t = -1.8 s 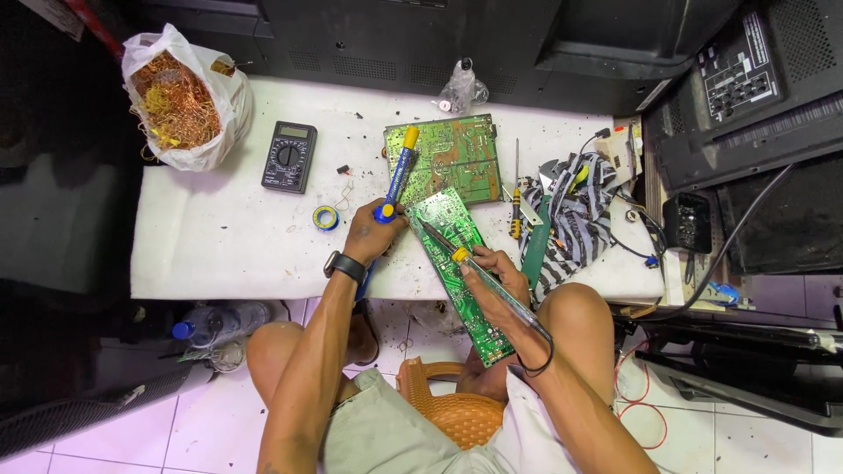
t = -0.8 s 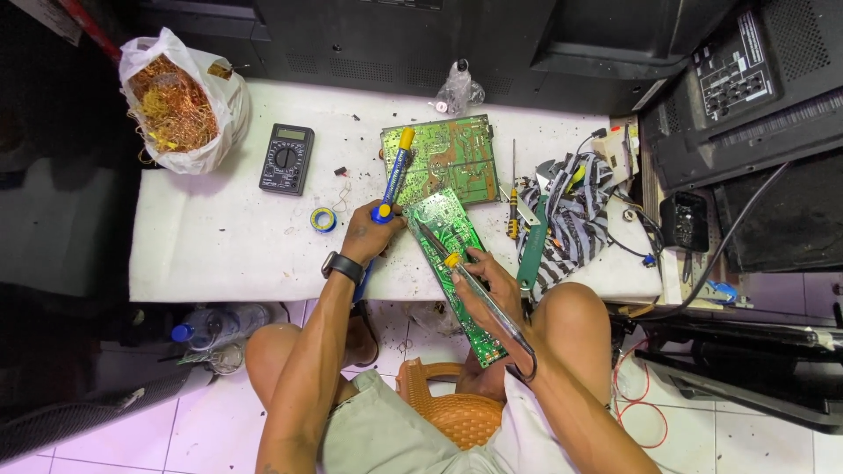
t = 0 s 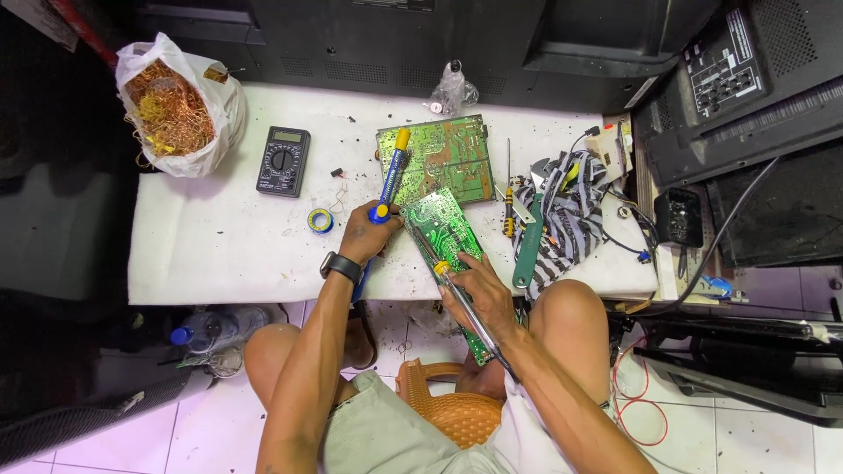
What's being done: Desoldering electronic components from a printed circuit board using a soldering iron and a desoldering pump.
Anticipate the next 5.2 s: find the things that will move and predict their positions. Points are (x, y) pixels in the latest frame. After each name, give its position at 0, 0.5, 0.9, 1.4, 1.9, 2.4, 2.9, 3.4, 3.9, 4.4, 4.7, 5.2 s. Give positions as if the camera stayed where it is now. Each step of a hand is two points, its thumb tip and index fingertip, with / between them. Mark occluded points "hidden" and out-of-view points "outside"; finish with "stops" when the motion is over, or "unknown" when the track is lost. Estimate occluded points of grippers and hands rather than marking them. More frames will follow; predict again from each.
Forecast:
soldering iron with yellow collar: (456, 290) (449, 290) (448, 291) (449, 291) (449, 292) (450, 291) (449, 292) (450, 292) (452, 292) (462, 286) (470, 282) (484, 269)
right hand: (442, 291)/(451, 285) (438, 293)/(445, 288) (436, 292)/(443, 288) (436, 294)/(444, 288) (437, 293)/(445, 289) (437, 294)/(445, 289) (437, 294)/(445, 290) (437, 294)/(445, 288) (438, 293)/(448, 288) (451, 286)/(458, 283) (452, 278)/(465, 273) (463, 263)/(471, 260)

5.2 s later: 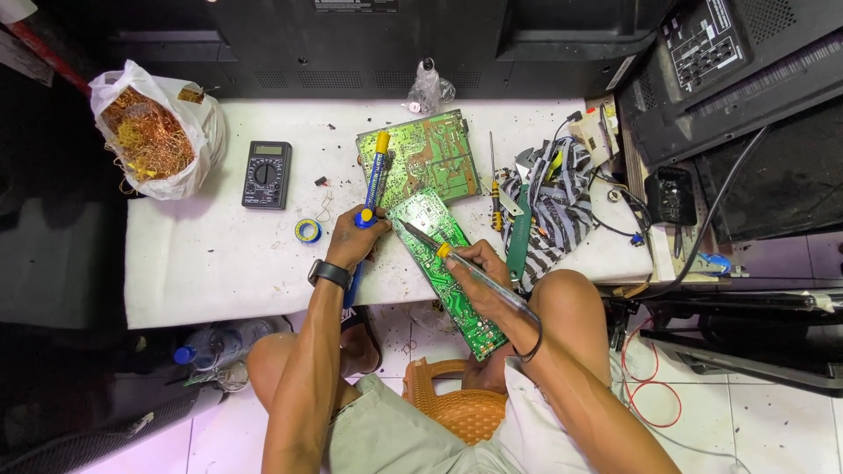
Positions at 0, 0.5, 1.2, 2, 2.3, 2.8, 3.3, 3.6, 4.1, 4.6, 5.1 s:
soldering iron with yellow collar: (470, 267) (477, 251) (478, 245) (476, 250) (475, 247) (473, 246) (476, 242) (473, 246) (466, 263) stops
right hand: (448, 263)/(457, 259) (455, 247)/(464, 242) (460, 241)/(469, 237) (459, 244)/(467, 242) (457, 242)/(466, 238) (451, 243)/(463, 237) (455, 238)/(465, 233) (454, 240)/(466, 237) (445, 256)/(456, 246) (441, 267)/(448, 257) (443, 263)/(448, 253)

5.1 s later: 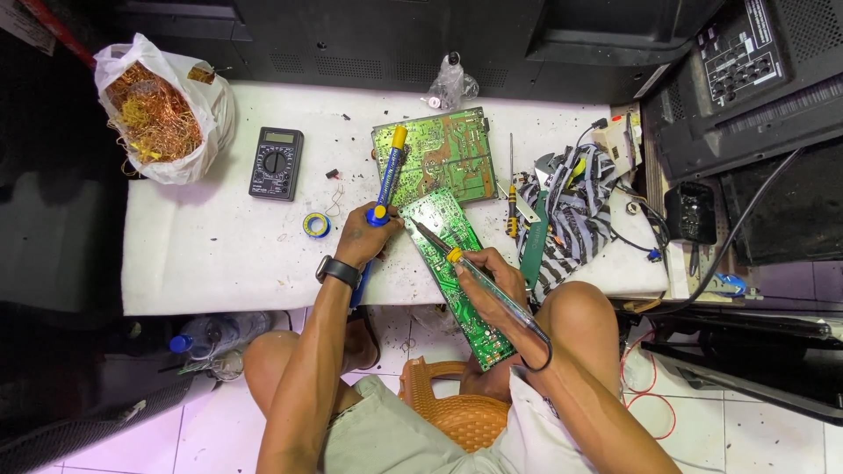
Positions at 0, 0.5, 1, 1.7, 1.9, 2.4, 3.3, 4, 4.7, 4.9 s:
blue and yellow desoldering pump: (379, 212) (381, 212) (380, 212) (381, 211) (381, 211) (380, 212) (297, 252) (277, 253) (321, 209) (339, 213)
left hand: (396, 221)/(392, 214) (401, 223)/(394, 216) (401, 222)/(394, 215) (400, 222)/(394, 213) (400, 223)/(395, 213) (401, 221)/(394, 213) (325, 242)/(319, 238) (312, 242)/(314, 244) (349, 193)/(333, 187) (370, 197)/(351, 191)

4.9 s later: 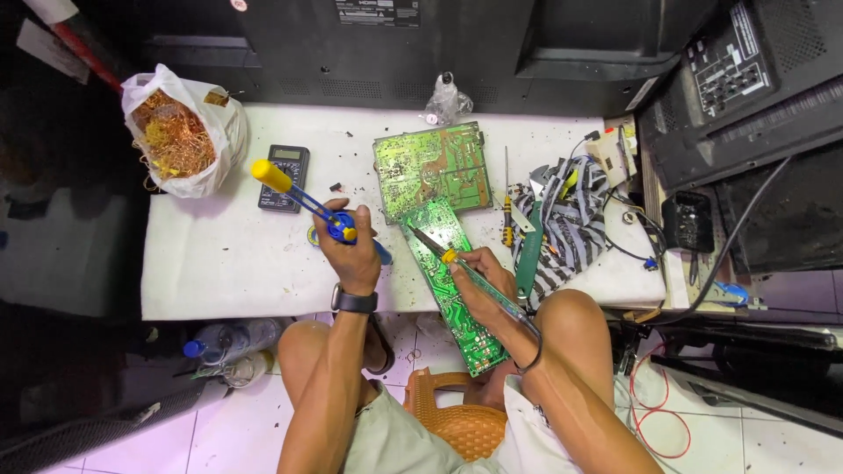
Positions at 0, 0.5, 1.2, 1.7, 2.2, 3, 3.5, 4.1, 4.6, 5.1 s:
blue and yellow desoldering pump: (335, 221) (350, 229) (345, 246) (353, 240) (321, 249) (330, 245) stops
left hand: (363, 207)/(346, 201) (376, 217)/(371, 219) (370, 241)/(372, 243) (377, 237)/(378, 240) (330, 242)/(352, 240) (349, 234)/(363, 238) stops
right hand: (455, 264)/(459, 258) (444, 282)/(451, 269) (449, 278)/(457, 267) stops

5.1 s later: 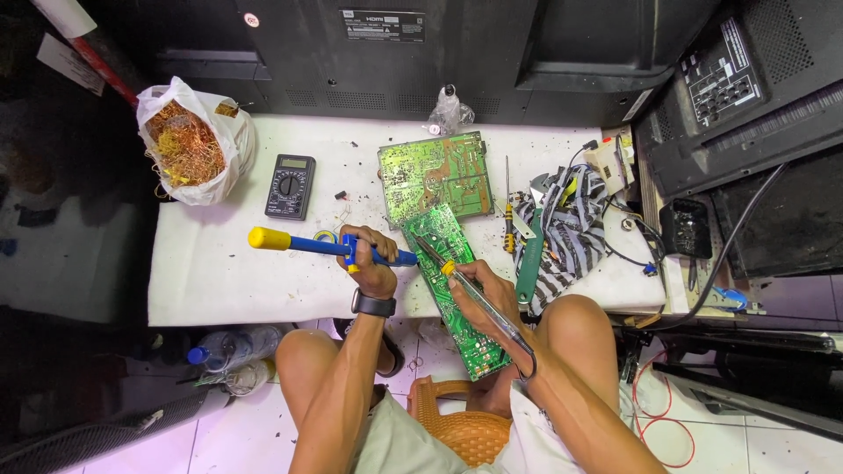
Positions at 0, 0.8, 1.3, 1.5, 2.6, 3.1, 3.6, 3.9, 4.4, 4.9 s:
blue and yellow desoldering pump: (339, 249) (338, 248) (339, 248) (338, 248) (339, 247) (338, 248) (337, 248) (338, 244) (345, 195) (356, 187)
left hand: (359, 237)/(370, 243) (361, 235)/(370, 242) (361, 235)/(370, 242) (360, 236)/(369, 242) (360, 235)/(371, 241) (360, 236)/(370, 243) (360, 236)/(371, 242) (361, 231)/(368, 235) (365, 193)/(353, 178) (378, 185)/(365, 169)

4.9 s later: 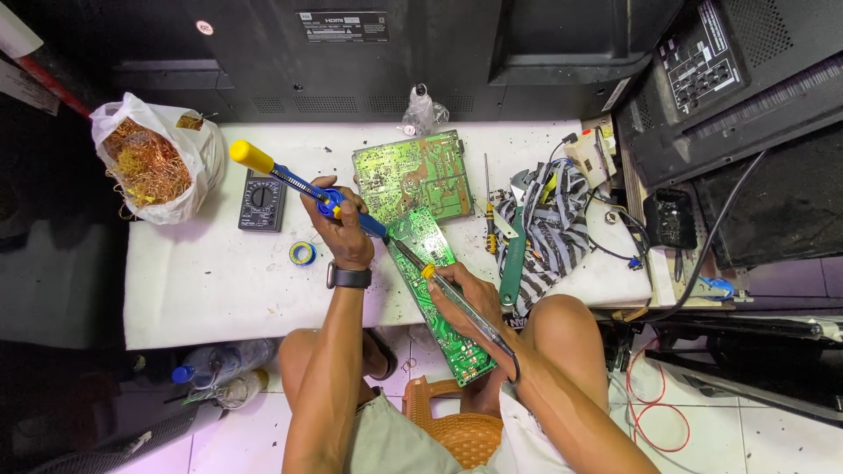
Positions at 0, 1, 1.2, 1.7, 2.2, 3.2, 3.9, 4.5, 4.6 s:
soldering iron with yellow collar: (450, 291) (468, 298) (467, 288) (468, 286) (495, 298) (487, 332) stops
blue and yellow desoldering pump: (325, 199) (328, 223) (282, 212) (324, 212) (351, 218) stops
left hand: (345, 198)/(332, 181) (358, 223)/(339, 204) (309, 209)/(293, 197) (347, 239)/(302, 205) (405, 270)/(378, 249) (428, 291)/(410, 270) (388, 281)/(394, 260) (394, 283)/(390, 266) (397, 282)/(393, 271)
right hand: (431, 285)/(437, 274) (447, 289)/(451, 275) (447, 281)/(456, 266) (450, 279)/(460, 262) (474, 289)/(482, 269) (439, 380)/(475, 296) (452, 379)/(473, 304) (458, 373)/(476, 300) (458, 370)/(478, 299)

